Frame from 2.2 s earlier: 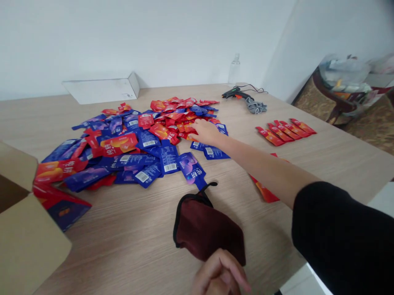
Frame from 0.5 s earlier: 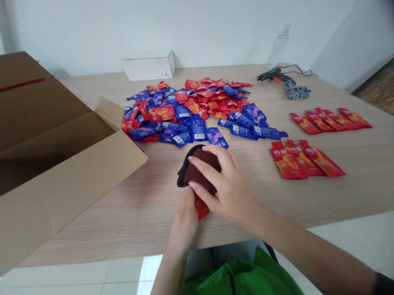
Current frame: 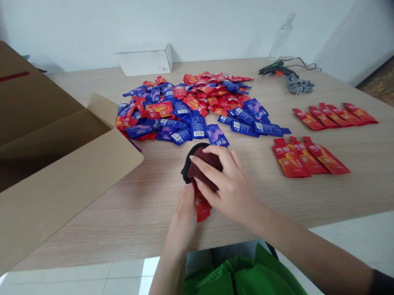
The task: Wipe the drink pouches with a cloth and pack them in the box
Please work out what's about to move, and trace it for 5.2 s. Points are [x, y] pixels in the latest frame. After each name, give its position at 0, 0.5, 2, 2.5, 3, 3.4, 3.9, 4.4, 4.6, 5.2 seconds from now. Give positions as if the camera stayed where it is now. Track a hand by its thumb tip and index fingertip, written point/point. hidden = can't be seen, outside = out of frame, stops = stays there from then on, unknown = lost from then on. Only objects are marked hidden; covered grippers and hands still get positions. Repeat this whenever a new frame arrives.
maroon cloth with black trim: [203, 165] [196, 173] [223, 201] [223, 201] [248, 178] [216, 174] [195, 184] [195, 186] [211, 205] [217, 178]
red drink pouch: [197, 188] [194, 175] [194, 179] [192, 176] [201, 185] [207, 198] [193, 187] [194, 186] [191, 182] [201, 193]
right hand: [203, 175]/[195, 158] [196, 191]/[189, 173] [222, 205]/[207, 196] [222, 207]/[207, 195] [235, 167]/[228, 156] [210, 172]/[201, 164] [197, 194]/[185, 184] [197, 196]/[183, 187] [211, 210]/[196, 205] [218, 186]/[203, 180]

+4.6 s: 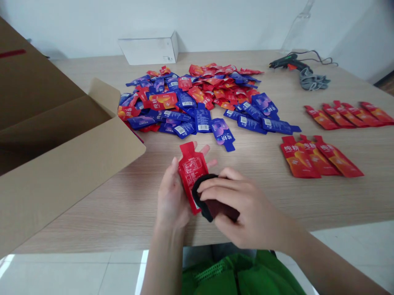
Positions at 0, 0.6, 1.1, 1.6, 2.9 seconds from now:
maroon cloth with black trim: [214, 201] [221, 173] [226, 168] [236, 172] [216, 196]
red drink pouch: [194, 176] [205, 187] [204, 184] [204, 178] [185, 169]
left hand: [182, 159]/[193, 144] [209, 179]/[207, 159] [210, 181]/[211, 163] [200, 163]/[199, 146] [167, 150]/[173, 140]
right hand: [214, 206]/[198, 200] [223, 181]/[207, 174] [221, 180]/[206, 170] [234, 174]/[220, 161] [215, 199]/[202, 191]

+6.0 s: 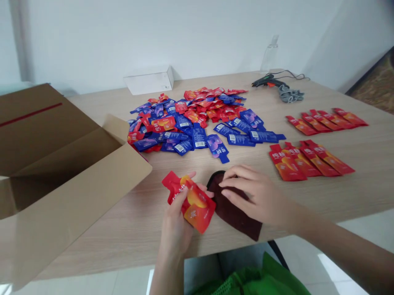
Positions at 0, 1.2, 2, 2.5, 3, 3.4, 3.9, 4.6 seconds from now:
maroon cloth with black trim: [235, 205] [215, 184] [199, 206] [196, 193] [201, 178] [215, 212] [217, 216] [218, 186]
red drink pouch: [191, 202] [204, 201] [194, 179] [195, 183] [205, 196] [190, 186] [191, 187] [181, 187]
left hand: [189, 185]/[191, 174] [193, 180]/[204, 175] [181, 170]/[203, 161] [182, 170]/[202, 161] [189, 172]/[201, 162] [179, 171]/[194, 161] [181, 173]/[188, 159] [170, 175]/[176, 163]
right hand: [222, 200]/[216, 198] [213, 189]/[203, 171] [205, 213]/[190, 209] [201, 201]/[187, 196] [207, 185]/[192, 179] [218, 213]/[203, 214] [222, 217]/[208, 217] [218, 194]/[208, 189]

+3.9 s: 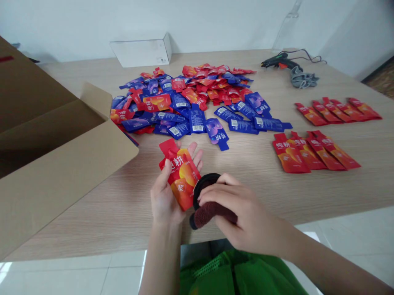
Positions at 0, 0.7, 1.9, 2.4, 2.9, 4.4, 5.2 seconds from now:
maroon cloth with black trim: [211, 206] [213, 174] [216, 165] [216, 165] [216, 165] [218, 159] [188, 165]
red drink pouch: [183, 175] [171, 174] [346, 144] [352, 146] stops
left hand: [172, 157]/[182, 143] [158, 159]/[167, 146] [251, 189]/[258, 206] unknown
right hand: [217, 208]/[201, 209] [213, 183]/[203, 177] [354, 141]/[354, 132] [230, 91]/[228, 91] [216, 95]/[218, 89] [216, 161]/[206, 146] [194, 172]/[181, 153]

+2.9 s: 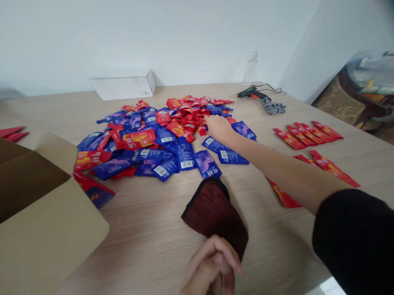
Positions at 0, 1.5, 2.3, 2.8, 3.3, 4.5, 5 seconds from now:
maroon cloth with black trim: [215, 215] [218, 217] [184, 245] [203, 258] outside [204, 238] [192, 245]
red drink pouch: hidden [189, 258] [192, 248] [195, 252] [187, 228] [210, 269] [190, 231]
right hand: [203, 129]/[204, 123] [217, 221]/[202, 202] [193, 257]/[173, 227] [203, 263]/[179, 245] outside/[198, 286] [211, 243]/[192, 229] [205, 262]/[183, 238]

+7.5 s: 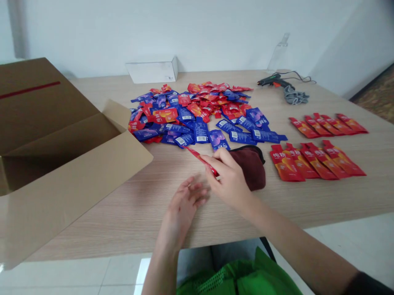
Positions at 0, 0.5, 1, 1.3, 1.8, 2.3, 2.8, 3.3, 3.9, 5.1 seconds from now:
maroon cloth with black trim: [249, 166] [249, 166] [249, 166] [249, 166] [249, 166] [249, 166] [249, 166] [249, 166] [249, 166] [216, 174]
red drink pouch: [204, 162] [172, 172] stops
red drink pouch: hidden hidden hidden [190, 112] [194, 191] [217, 192] [215, 176] [214, 175] [217, 177] [210, 198]
left hand: [188, 184]/[195, 179] [182, 209]/[193, 227] [191, 196]/[203, 215] [175, 169]/[195, 166] [202, 188]/[203, 172] [221, 190]/[229, 190] [226, 191]/[227, 187] [231, 194]/[233, 190] [230, 193]/[230, 188] [207, 178]/[213, 173]
right hand: [209, 165]/[198, 159] [176, 163]/[171, 155] [189, 111]/[193, 106] [200, 114]/[185, 108] [232, 165]/[231, 149] [218, 162]/[219, 178] [211, 154]/[208, 131] [213, 174]/[214, 178] [217, 163]/[223, 176] [217, 175]/[207, 163]

